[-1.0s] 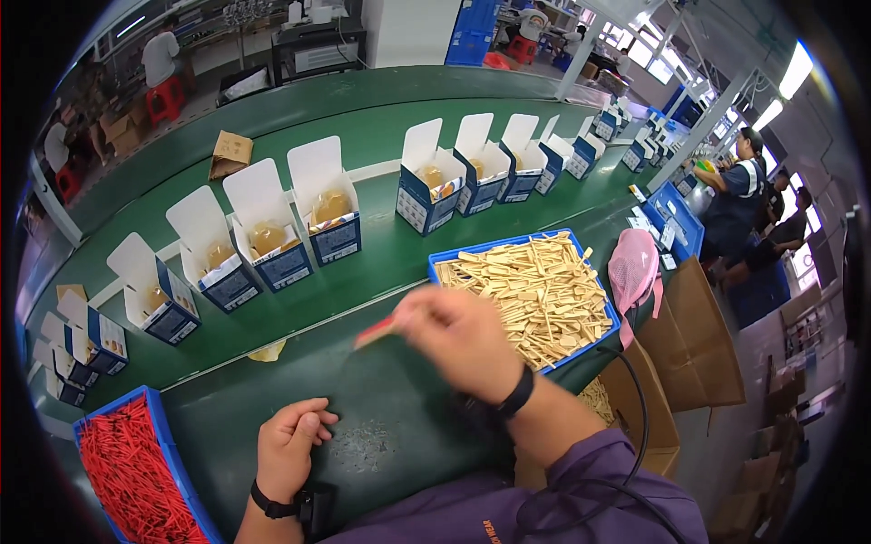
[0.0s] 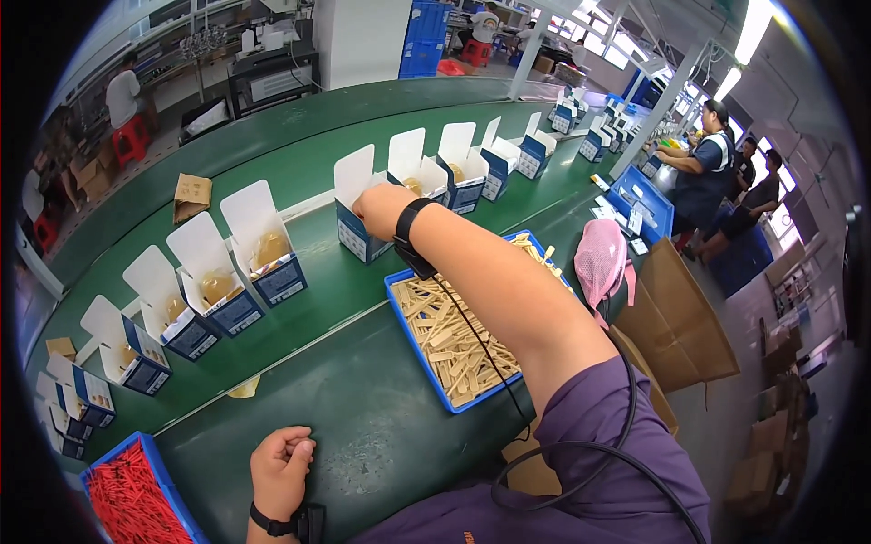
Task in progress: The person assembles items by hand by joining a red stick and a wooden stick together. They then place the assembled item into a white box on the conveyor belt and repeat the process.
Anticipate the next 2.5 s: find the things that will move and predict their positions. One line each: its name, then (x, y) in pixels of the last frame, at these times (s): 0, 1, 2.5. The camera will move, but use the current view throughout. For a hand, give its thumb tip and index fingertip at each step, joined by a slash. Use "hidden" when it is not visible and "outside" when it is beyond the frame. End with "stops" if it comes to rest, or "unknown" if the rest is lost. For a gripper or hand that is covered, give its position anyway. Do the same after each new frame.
left hand: (306, 441)/(306, 429) (162, 517)/(148, 503) (319, 416)/(323, 405)
right hand: (371, 218)/(368, 219) (473, 322)/(469, 315) (472, 183)/(473, 186)

